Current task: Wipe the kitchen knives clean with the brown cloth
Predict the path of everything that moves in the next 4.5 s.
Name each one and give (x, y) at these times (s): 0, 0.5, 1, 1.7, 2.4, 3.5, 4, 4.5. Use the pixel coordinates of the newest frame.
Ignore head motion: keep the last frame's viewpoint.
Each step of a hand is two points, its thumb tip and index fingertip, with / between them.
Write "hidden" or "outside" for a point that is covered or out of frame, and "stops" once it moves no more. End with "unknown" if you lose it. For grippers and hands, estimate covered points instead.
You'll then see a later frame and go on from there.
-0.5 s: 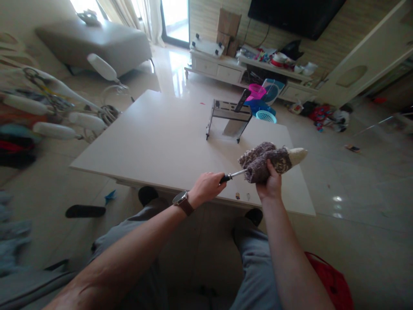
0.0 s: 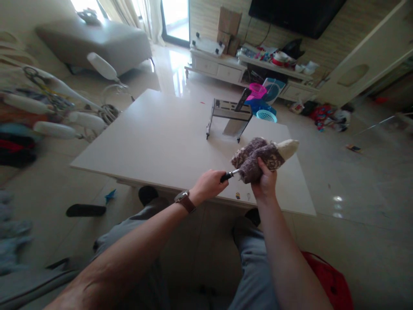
brown patterned cloth: (261, 159) (242, 164) (249, 162) (246, 162) (289, 163) (249, 166) (225, 164) (211, 158)
honing steel with black handle: (237, 171) (234, 167) (240, 169) (241, 162) (210, 167) (207, 150) (196, 142) (196, 142)
left hand: (226, 180)/(225, 184) (224, 178)/(222, 181) (228, 183)/(223, 187) (229, 187)/(221, 188) (204, 180)/(200, 184) (209, 160)/(210, 161) (219, 164)/(219, 158) (184, 141)/(206, 144)
right hand: (258, 158)/(263, 154) (239, 162)/(243, 157) (249, 162)/(252, 157) (254, 163)/(249, 160) (287, 162)/(290, 157) (259, 163)/(252, 160) (245, 157)/(238, 157) (233, 162)/(239, 153)

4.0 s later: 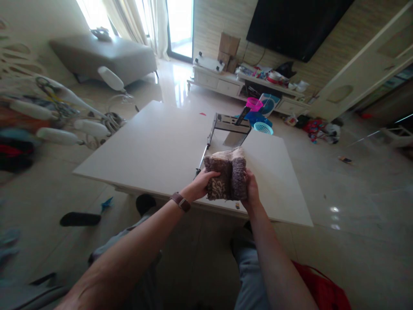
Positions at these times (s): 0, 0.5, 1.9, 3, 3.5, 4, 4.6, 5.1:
brown patterned cloth: (226, 175) (214, 168) (217, 175) (198, 157) (198, 159) (200, 159) (202, 161) (207, 159)
cleaver with black handle: (236, 129) (236, 129) (236, 129) (233, 129) (262, 88) (238, 134) (226, 157) (230, 157)
left hand: (221, 174)/(221, 168) (190, 153)/(209, 156) (210, 164)/(219, 169) (191, 158)/(196, 152) (193, 160)/(196, 154) (192, 162)/(198, 153) (193, 154)/(204, 152) (200, 164)/(208, 158)
right hand: (245, 168)/(239, 168) (234, 173)/(240, 164) (212, 196)/(211, 190) (230, 107)/(234, 113) outside/(279, 45) (245, 154)/(247, 161) (228, 177)/(231, 180) (231, 180)/(234, 183)

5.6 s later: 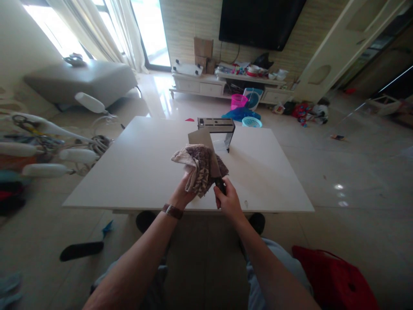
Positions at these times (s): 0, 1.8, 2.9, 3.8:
brown patterned cloth: (199, 168) (187, 166) (180, 164) (175, 165)
cleaver with black handle: (208, 155) (206, 168) (201, 173) (199, 175)
left hand: (198, 167)/(203, 164) (190, 162)/(188, 158) (185, 160)/(184, 158) (179, 157)/(177, 156)
right hand: (213, 186)/(217, 187) (213, 187)/(215, 190) (209, 187)/(210, 193) (208, 188)/(210, 195)

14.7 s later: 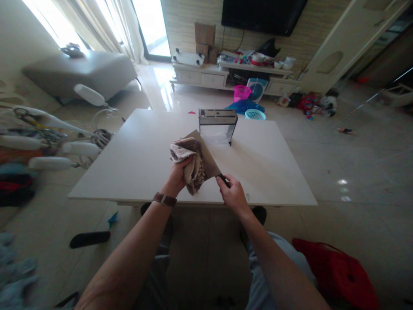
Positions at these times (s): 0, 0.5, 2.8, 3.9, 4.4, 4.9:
brown patterned cloth: (189, 162) (171, 156) (174, 159) (184, 162) stops
cleaver with black handle: (207, 161) (201, 168) (200, 171) (204, 170) stops
left hand: (193, 157)/(192, 154) (174, 148)/(175, 146) (176, 150)/(177, 148) (184, 153)/(187, 152) (185, 153)/(188, 153) unknown

